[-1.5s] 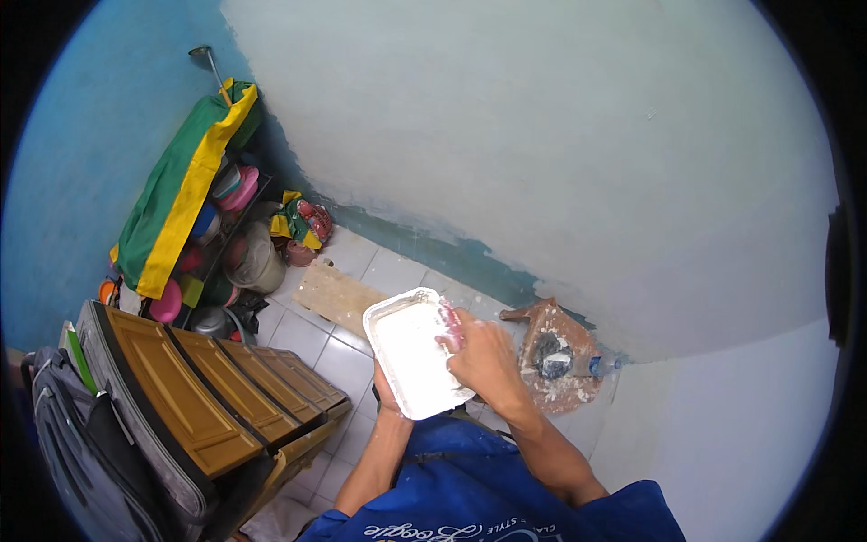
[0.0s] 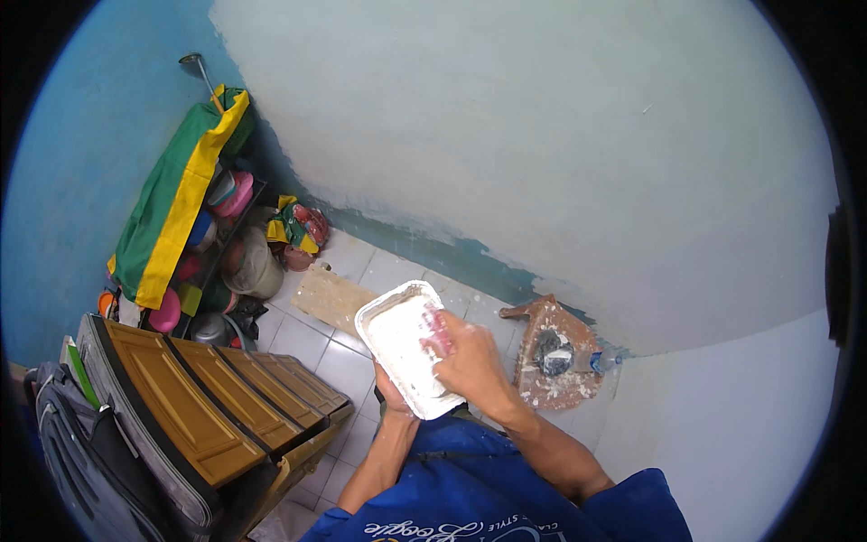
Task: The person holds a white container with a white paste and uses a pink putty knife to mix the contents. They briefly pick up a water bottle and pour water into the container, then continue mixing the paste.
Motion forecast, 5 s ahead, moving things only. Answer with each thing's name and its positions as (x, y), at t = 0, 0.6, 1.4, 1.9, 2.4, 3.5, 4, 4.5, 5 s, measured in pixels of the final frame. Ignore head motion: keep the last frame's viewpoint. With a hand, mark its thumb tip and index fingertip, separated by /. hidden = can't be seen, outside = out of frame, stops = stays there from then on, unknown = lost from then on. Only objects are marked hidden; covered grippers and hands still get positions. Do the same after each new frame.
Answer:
pink putty knife: (438, 333) (428, 336) (446, 329) (420, 337) (426, 330) (442, 337) (429, 343) (432, 340) (434, 338)
right hand: (431, 346)/(432, 326) (421, 348)/(421, 327) (447, 338)/(443, 310) (422, 349)/(413, 317) (429, 344)/(427, 327) (439, 343)/(443, 330) (432, 357)/(434, 340) (428, 351)/(429, 337) (431, 349)/(431, 335)

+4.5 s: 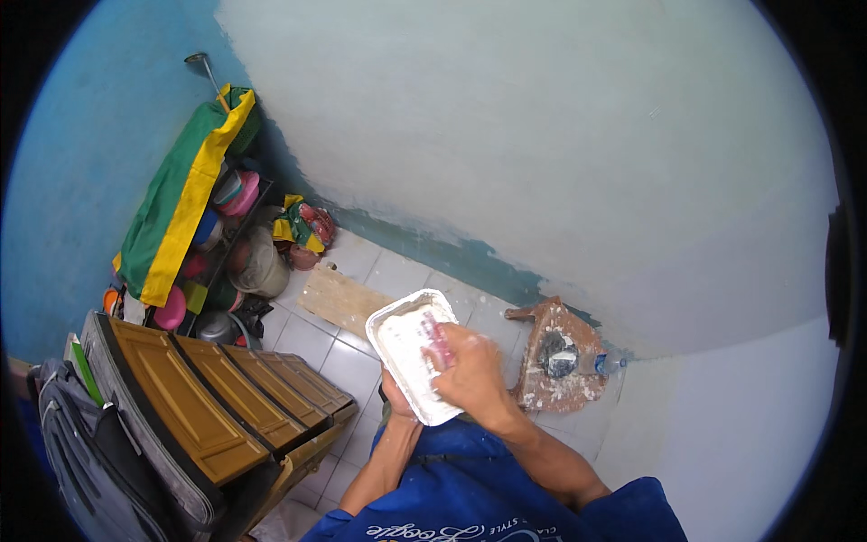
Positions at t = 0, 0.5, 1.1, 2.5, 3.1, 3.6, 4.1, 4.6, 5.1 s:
pink putty knife: (438, 341) (440, 340) (445, 339) (437, 340) (446, 335) (447, 339) (435, 345) (445, 338) (455, 338)
right hand: (434, 353)/(434, 339) (437, 351)/(437, 337) (438, 352)/(444, 338) (436, 356)/(434, 339) (438, 348)/(443, 335) (441, 349)/(444, 337) (436, 356)/(439, 342) (439, 351)/(443, 338) (458, 340)/(450, 310)

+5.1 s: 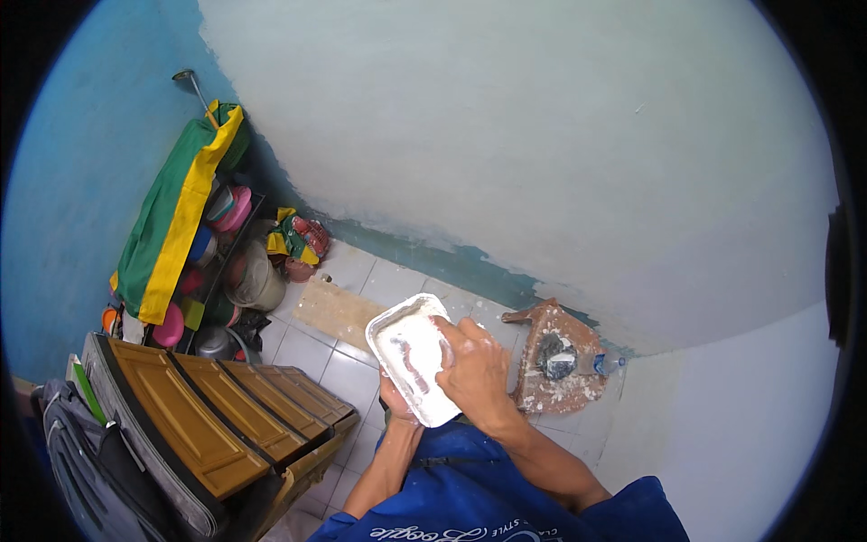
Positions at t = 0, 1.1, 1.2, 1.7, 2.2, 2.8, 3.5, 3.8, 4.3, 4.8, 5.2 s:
pink putty knife: (444, 348) (443, 333) (442, 344) (423, 353) (420, 361) (429, 355) (421, 358) (434, 348) (449, 345) (430, 349) (426, 353)
left hand: (383, 356)/(407, 327) (383, 360)/(413, 333) (380, 361)/(407, 334) (361, 360)/(393, 331) (355, 366)/(392, 333) (360, 365)/(394, 331) (362, 364)/(394, 331) (365, 366)/(396, 331) (368, 366)/(400, 332) (368, 362)/(399, 334) (360, 361)/(394, 330)
right hand: (447, 350)/(438, 321) (441, 354)/(444, 340) (441, 362)/(444, 349) (425, 365)/(431, 337) (427, 371)/(426, 341) (423, 370)/(423, 345) (424, 366)/(423, 343) (426, 364)/(428, 337) (447, 352)/(447, 326) (427, 365)/(424, 337) (431, 362)/(430, 344)

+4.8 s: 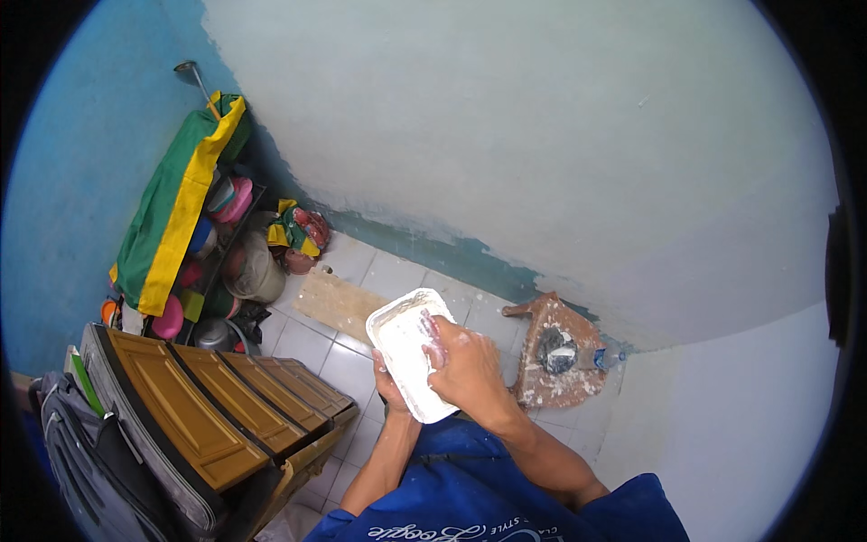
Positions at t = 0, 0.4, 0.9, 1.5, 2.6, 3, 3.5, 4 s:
pink putty knife: (433, 339) (430, 343) (426, 345) (440, 336) (434, 344) (415, 356) (429, 341) (422, 336)
right hand: (431, 355)/(428, 326) (435, 352)/(433, 333) (431, 355)/(431, 335) (434, 354)/(434, 335) (429, 357)/(424, 332) (422, 363)/(422, 349) (421, 358)/(424, 342) (421, 353)/(422, 338)

